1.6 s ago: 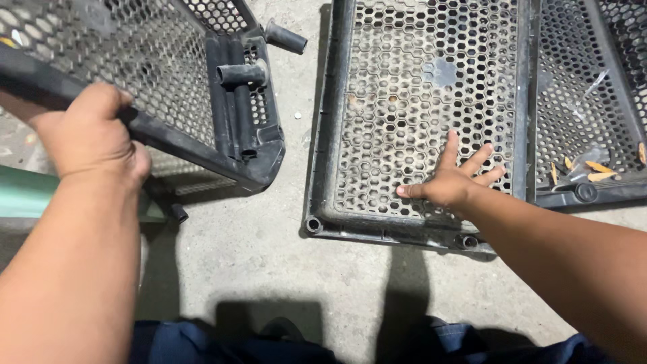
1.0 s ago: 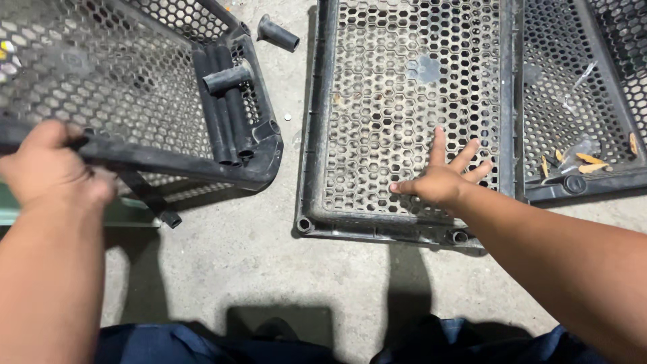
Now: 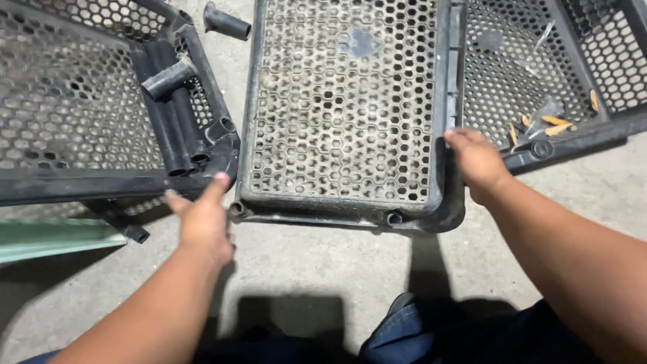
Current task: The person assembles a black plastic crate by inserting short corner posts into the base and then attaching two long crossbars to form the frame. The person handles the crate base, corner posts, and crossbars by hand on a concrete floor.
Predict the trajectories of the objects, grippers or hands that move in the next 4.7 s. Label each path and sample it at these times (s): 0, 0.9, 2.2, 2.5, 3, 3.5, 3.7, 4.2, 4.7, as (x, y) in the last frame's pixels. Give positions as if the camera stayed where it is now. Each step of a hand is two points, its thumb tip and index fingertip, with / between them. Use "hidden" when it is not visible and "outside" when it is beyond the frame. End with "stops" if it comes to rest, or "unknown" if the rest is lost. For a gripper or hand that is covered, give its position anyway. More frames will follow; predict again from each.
dusty shallow mesh crate base: (354, 71) (358, 67) (375, 38) (373, 42) (366, 49) (364, 43) (359, 44) (350, 48) (365, 56)
black mesh crate with orange scraps: (526, 51) (526, 51) (543, 56) (534, 55) (581, 47) (554, 41) (559, 35) (584, 34) (563, 52)
left hand: (225, 178)/(170, 193) (279, 185)/(229, 178) (472, 186)/(482, 107) (476, 187)/(489, 103) (468, 189)/(477, 111) (473, 189)/(479, 115) (471, 188)/(480, 111) (475, 180)/(475, 105) (487, 196)/(490, 117)
right hand: (454, 136)/(455, 132) (462, 110)/(477, 112) (491, 150)/(471, 150) (513, 154)/(482, 156) (641, 117)/(597, 110) (573, 117)/(559, 110) (582, 123)/(572, 115) (567, 122)/(561, 122) (512, 37)/(469, 61)

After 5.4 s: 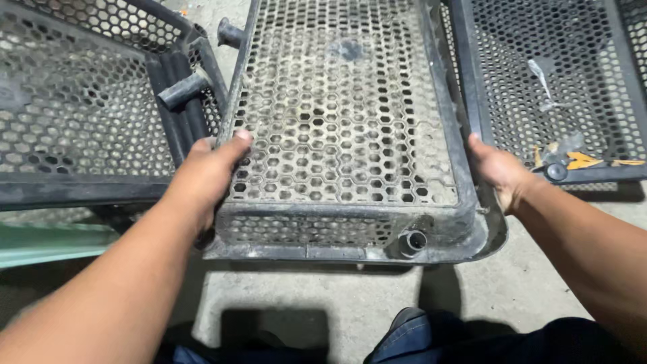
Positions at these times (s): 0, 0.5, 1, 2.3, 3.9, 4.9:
dusty shallow mesh crate base: (344, 86) (353, 88) (341, 97) (336, 107) (366, 99) (366, 99)
short flanged corner post: hidden hidden hidden hidden outside (403, 142)
left hand: (243, 136)/(236, 144) (286, 168)/(260, 156) (289, 175)/(235, 126) (304, 158)/(247, 95) (297, 146)/(247, 86) (310, 221)/(310, 149)
right hand: (466, 136)/(437, 157) (456, 137)/(435, 154) (378, 108)/(414, 102) (355, 144)/(403, 106) outside (391, 187)/(395, 164)

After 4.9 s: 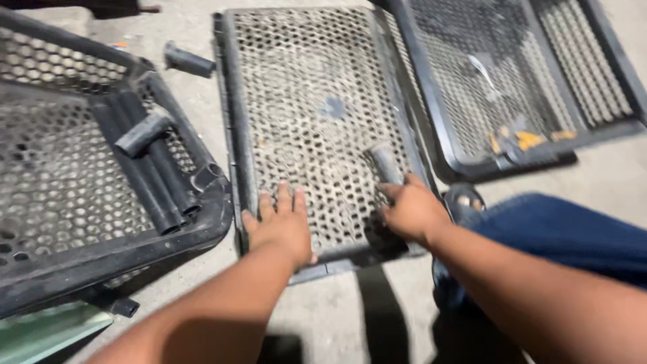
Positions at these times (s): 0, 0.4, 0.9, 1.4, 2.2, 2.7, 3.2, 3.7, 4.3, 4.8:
short flanged corner post: (385, 165) (383, 199) (407, 187) (409, 162) (473, 180) (488, 188) (433, 245) (428, 246) (424, 248) (425, 251)
left hand: (314, 262)/(298, 188) (294, 275)/(295, 202) (329, 290)/(314, 236) (351, 303)/(318, 252) (342, 317)/(309, 252) (344, 319)/(312, 249) (329, 318)/(306, 254) (335, 317)/(304, 252) stops
right hand: (383, 210)/(381, 187) (382, 246)/(374, 224) (401, 207)/(403, 168) (407, 184)/(414, 161) (488, 174)/(480, 175) (504, 181)/(506, 180) (439, 256)/(444, 230) (435, 260)/(440, 233) (428, 263)/(428, 229) (437, 278)/(423, 238)

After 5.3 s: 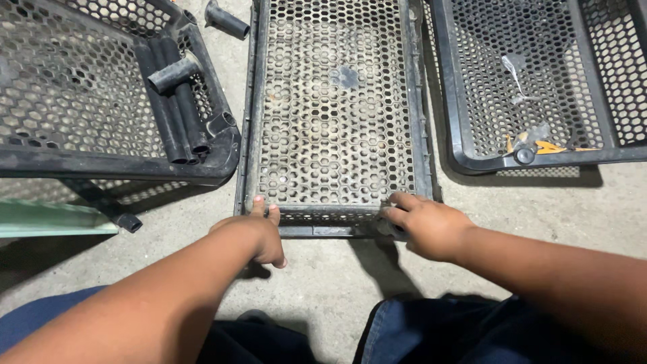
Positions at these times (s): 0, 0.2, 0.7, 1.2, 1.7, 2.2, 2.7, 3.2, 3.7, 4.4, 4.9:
short flanged corner post: (392, 224) (390, 222) (394, 213) (396, 210) (395, 211) stops
left hand: (284, 263)/(272, 203) (285, 263)/(273, 202) (283, 259)/(275, 198) (270, 247)/(275, 197) (268, 250)/(276, 198) (270, 246)/(275, 197) (272, 246)/(273, 197) (271, 249)/(273, 197) (274, 248)/(273, 196) (284, 248)/(276, 196) (284, 248)/(275, 197)
right hand: (409, 244)/(385, 211) (405, 241)/(392, 205) (390, 233)/(409, 199) (393, 227)/(416, 206) (396, 233)/(414, 205) (397, 233)/(403, 197) (396, 235)/(406, 204) (398, 236)/(400, 201) (398, 236)/(408, 206) (403, 235)/(396, 194) (398, 238)/(397, 198)

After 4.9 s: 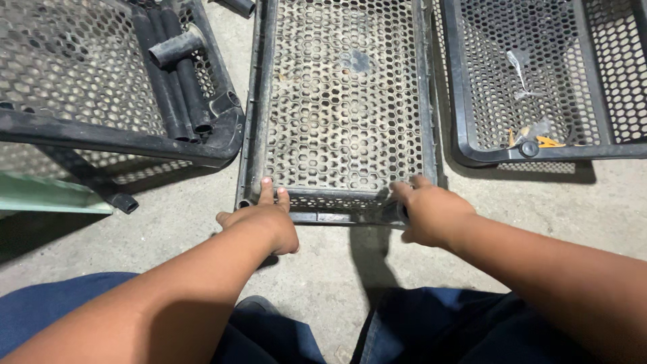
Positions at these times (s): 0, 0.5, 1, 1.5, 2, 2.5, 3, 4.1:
short dusty flanged corner post: (176, 47) (176, 47) (176, 47) (176, 47) (176, 47) (176, 47) (176, 47) (157, 26)
left hand: (285, 242)/(277, 187) (287, 241)/(277, 186) (295, 241)/(278, 185) (290, 245)/(279, 188) (279, 237)/(276, 186) (286, 220)/(279, 180) (253, 133)/(244, 123) (191, 82)/(159, 62)
right hand: (402, 235)/(402, 194) (407, 229)/(393, 188) (397, 230)/(396, 184) (380, 188)/(386, 162) (381, 191)/(382, 161) (378, 195)/(378, 158) (368, 190)/(376, 159) (364, 186)/(368, 153)

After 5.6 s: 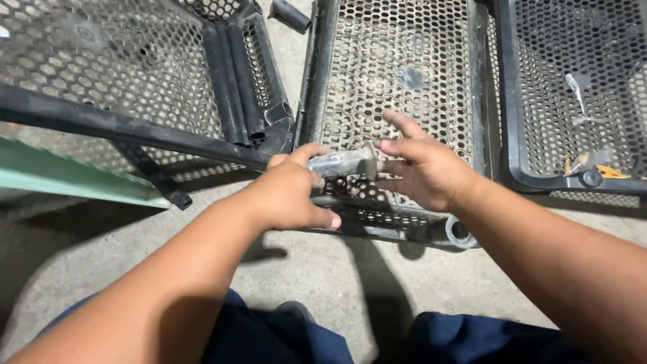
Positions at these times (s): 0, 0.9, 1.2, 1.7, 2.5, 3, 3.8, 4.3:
short dusty flanged corner post: (342, 163) (340, 210) (303, 215) (287, 214) (283, 212) (277, 210) (275, 205) (272, 207)
left hand: (335, 230)/(316, 189) (304, 182)/(291, 168) (280, 200)/(273, 200) (270, 199)/(266, 198) (258, 187)/(260, 190) (258, 185)/(260, 192) (255, 177)/(258, 181) (254, 177)/(257, 179)
right hand: (385, 152)/(384, 119) (365, 229)/(355, 180) (332, 233)/(307, 191) (312, 206)/(282, 200) (304, 214)/(273, 199) (294, 216)/(273, 196) (288, 227)/(283, 185) (302, 230)/(267, 189)

